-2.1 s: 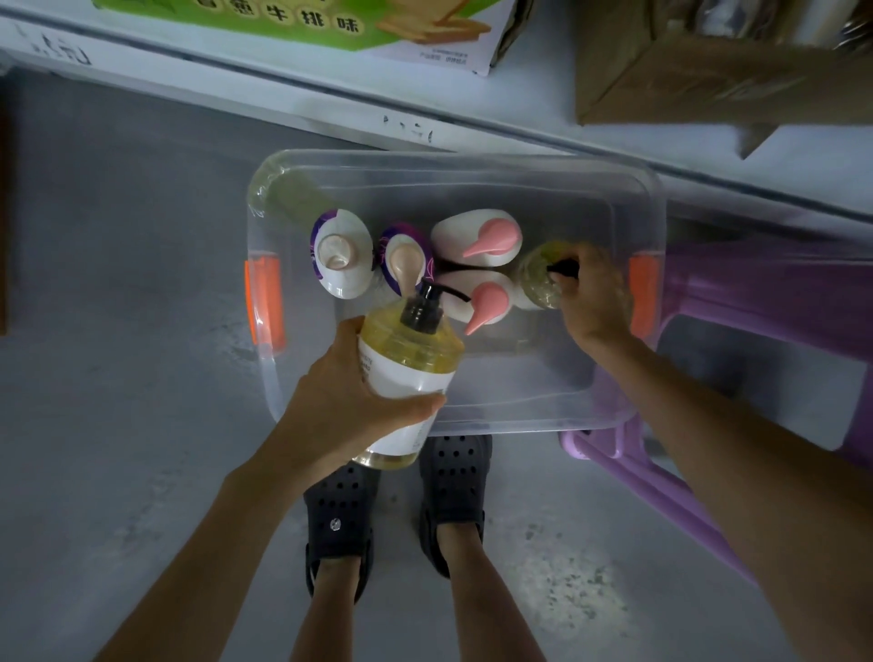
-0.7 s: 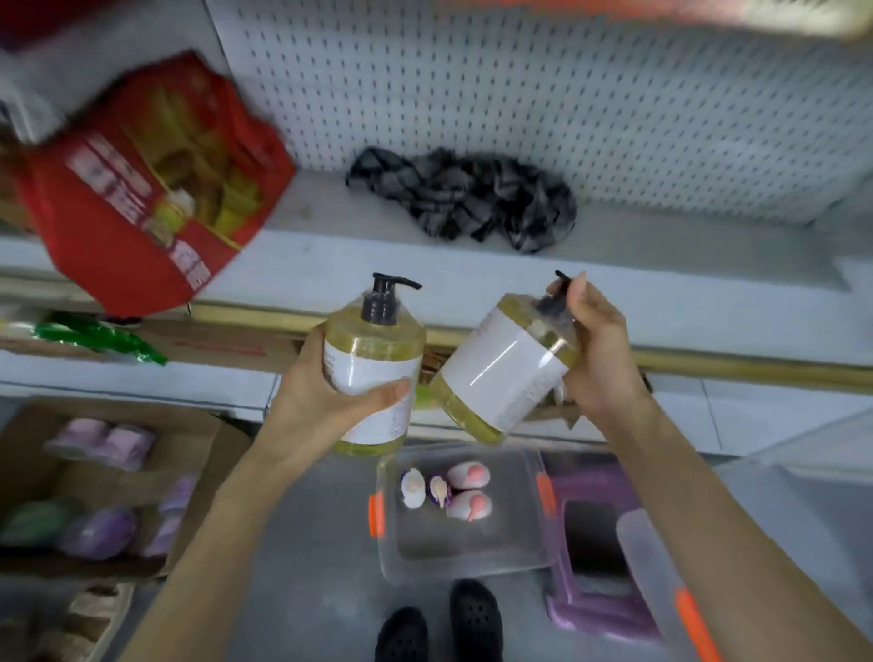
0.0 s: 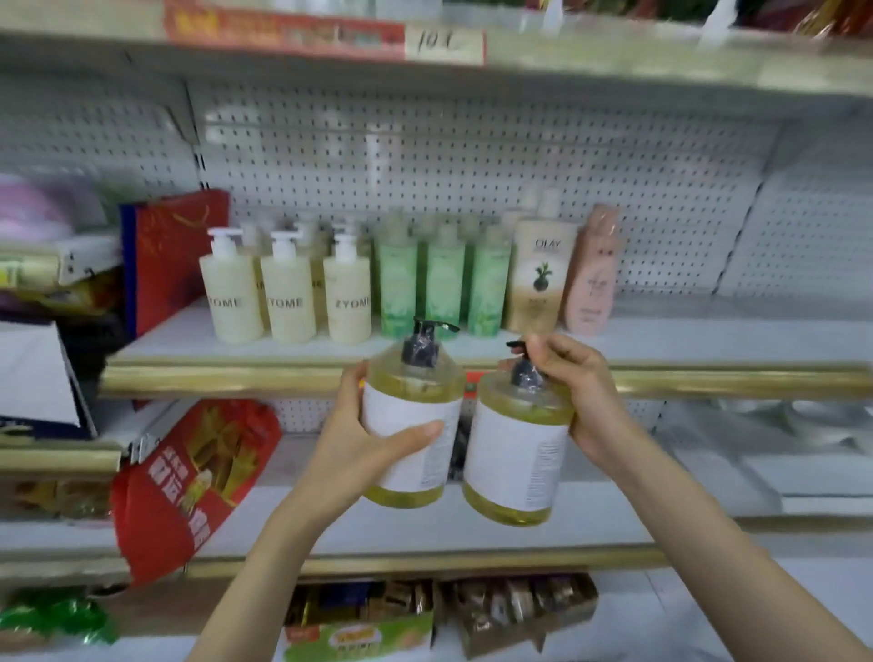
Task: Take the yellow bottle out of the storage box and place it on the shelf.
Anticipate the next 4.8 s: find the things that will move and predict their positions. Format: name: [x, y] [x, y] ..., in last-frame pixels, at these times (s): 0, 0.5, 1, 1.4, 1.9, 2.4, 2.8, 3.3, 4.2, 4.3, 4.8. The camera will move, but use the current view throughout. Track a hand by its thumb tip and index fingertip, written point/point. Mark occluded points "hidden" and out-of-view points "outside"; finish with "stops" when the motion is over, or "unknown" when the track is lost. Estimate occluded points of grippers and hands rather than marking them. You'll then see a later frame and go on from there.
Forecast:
yellow pump bottle with white label: [409, 426] [572, 301] [608, 278] [634, 269] [641, 269] [650, 251] [686, 263] [742, 274] [668, 304] [667, 303] [654, 302]
yellow pump bottle with white label: [517, 442] [646, 339] [673, 304] [662, 307] [638, 294] [626, 291] [624, 277] stops
left hand: [440, 428]/[390, 355] [599, 313]/[530, 258] [612, 300]/[564, 250] [634, 291]/[586, 245] [641, 295]/[589, 250] [642, 280]/[593, 236] [695, 288]/[622, 244] [744, 313]/[704, 259] [592, 248]/[580, 203] [582, 257]/[570, 215] [574, 268]/[562, 223]
right hand: [528, 348]/[514, 350] [650, 254]/[644, 258] [683, 256]/[674, 263] [647, 310]/[656, 269] [620, 290]/[640, 263] [619, 290]/[637, 263] [700, 242]/[678, 237] [691, 279]/[706, 259] [637, 310]/[670, 277] [635, 319]/[669, 279] [625, 317]/[668, 277]

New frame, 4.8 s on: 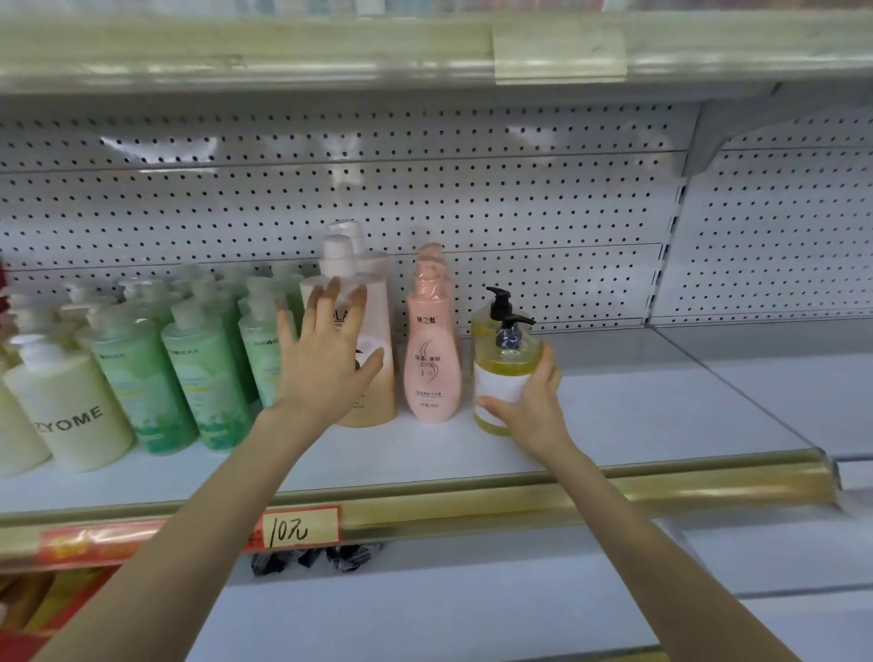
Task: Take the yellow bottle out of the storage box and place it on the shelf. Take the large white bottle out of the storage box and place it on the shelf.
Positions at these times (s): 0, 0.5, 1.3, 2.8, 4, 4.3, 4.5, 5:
yellow pump bottle with white label: [505, 382] [501, 375] [403, 436] hidden hidden hidden hidden hidden
left hand: [378, 346]/[356, 284] [364, 343]/[343, 266] outside outside outside outside outside outside
right hand: [474, 402]/[537, 337] [474, 397]/[533, 339] [237, 661]/[342, 521] outside outside outside outside outside

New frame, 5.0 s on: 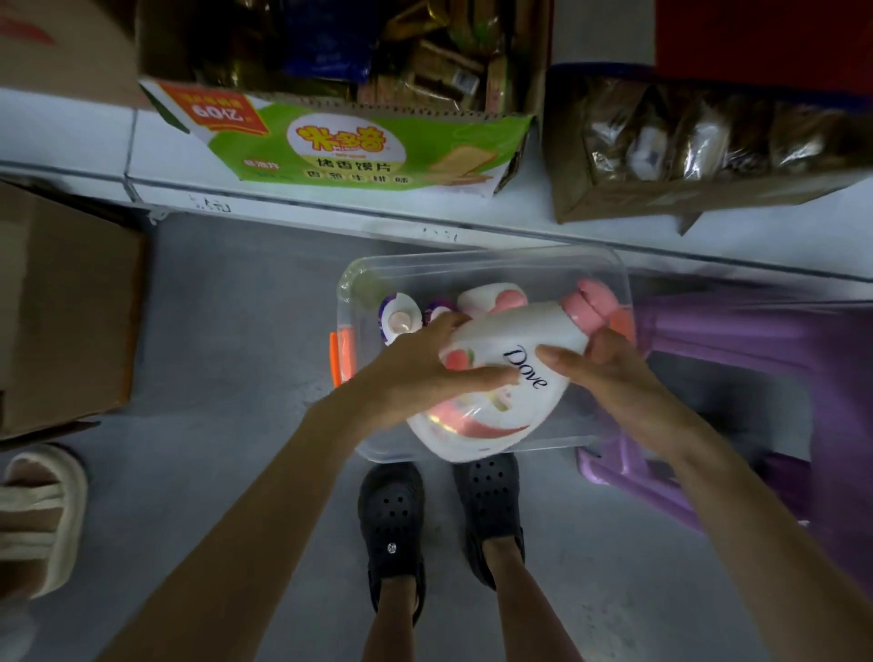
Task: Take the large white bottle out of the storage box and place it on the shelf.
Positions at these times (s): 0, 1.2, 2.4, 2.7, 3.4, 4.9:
large white Dove bottle with pink pump: [498, 378] [388, 361] [369, 349] [349, 346] hidden hidden
large white Dove bottle with pink pump: [491, 300] [491, 300] [532, 338] [559, 341] hidden hidden
left hand: [523, 374]/[490, 326] [400, 369]/[399, 338] [384, 356]/[381, 321] [360, 367]/[362, 314] unknown
right hand: [525, 358]/[527, 329] [499, 339]/[512, 282] [540, 326]/[560, 309] [629, 303]/[558, 294] unknown

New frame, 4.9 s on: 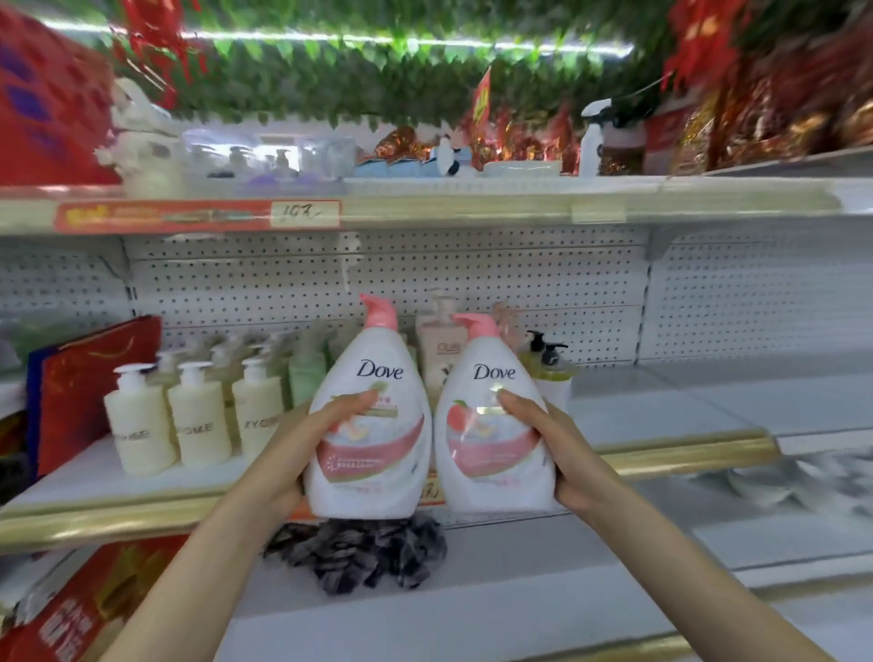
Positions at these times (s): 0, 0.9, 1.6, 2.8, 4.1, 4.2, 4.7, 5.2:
large white Dove bottle with pink pump: [370, 423] [487, 386] [494, 378] [587, 403] [604, 375] [601, 376] [595, 373] [595, 372]
large white Dove bottle with pink pump: [492, 426] [635, 379] [591, 360] [576, 338] stops
left hand: [378, 399]/[387, 402] [518, 367]/[491, 377] [524, 367]/[496, 374] [618, 402]/[587, 375] [532, 350]/[524, 311] [531, 357]/[523, 319] [522, 383]/[512, 344] [400, 432]/[363, 423]
right hand: [492, 398]/[484, 393] [622, 380]/[647, 363] [596, 367]/[604, 348] [613, 337]/[597, 339] [598, 390]/[614, 356] [597, 394]/[613, 358] [608, 399]/[621, 365] [549, 412]/[558, 384]

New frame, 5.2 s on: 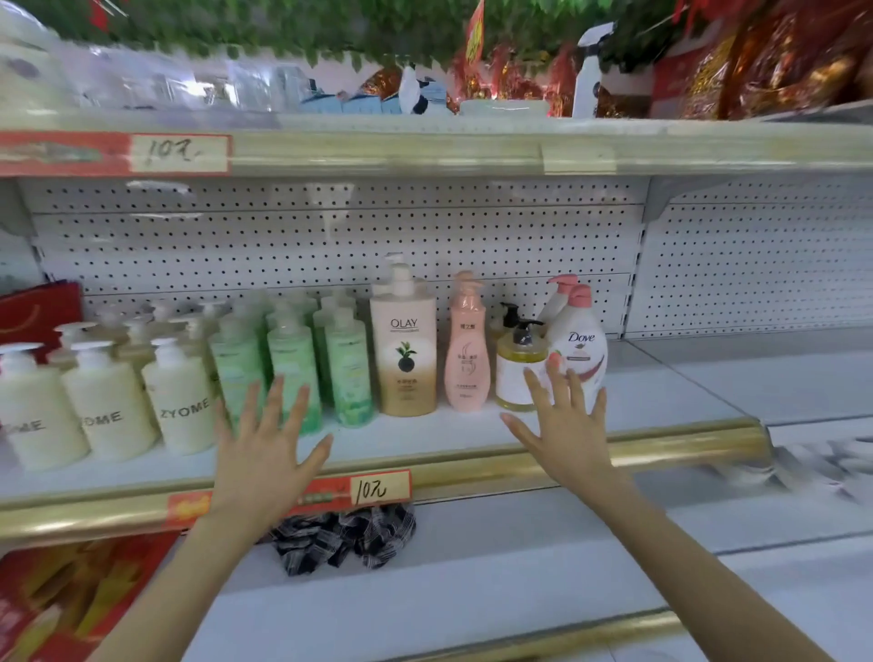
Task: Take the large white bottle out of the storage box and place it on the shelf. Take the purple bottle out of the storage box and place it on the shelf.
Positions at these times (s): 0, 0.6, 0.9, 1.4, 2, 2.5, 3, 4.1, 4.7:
left hand: [332, 431]/[295, 416] [132, 623]/[117, 575] outside outside outside outside outside outside outside
right hand: [510, 410]/[528, 370] [351, 603]/[400, 521] outside/[376, 606] outside outside outside outside outside outside

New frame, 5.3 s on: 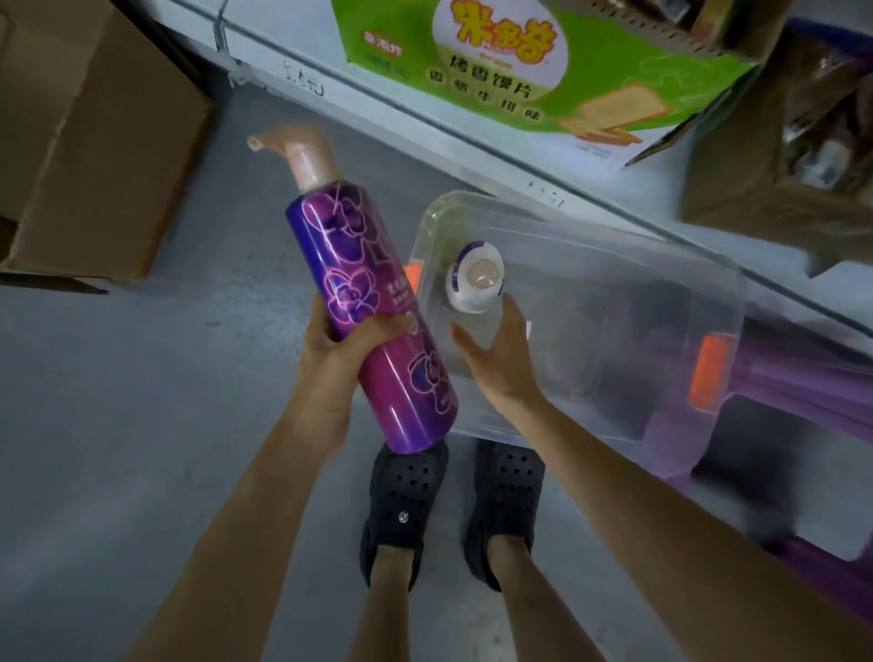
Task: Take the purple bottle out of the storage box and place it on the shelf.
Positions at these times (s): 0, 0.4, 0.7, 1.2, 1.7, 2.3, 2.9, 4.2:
purple Lux pump bottle: [374, 317] [368, 336] [362, 308] [430, 226] hidden hidden hidden hidden
white and purple Lux bottle: [475, 277] [479, 268] [496, 291] [604, 340] hidden hidden hidden hidden
left hand: [410, 336]/[380, 278] [388, 346]/[370, 305] [386, 312]/[379, 292] [482, 301]/[453, 233] unknown
right hand: [441, 319]/[492, 286] [447, 280]/[492, 262] [496, 294]/[524, 273] [690, 298]/[613, 270] unknown

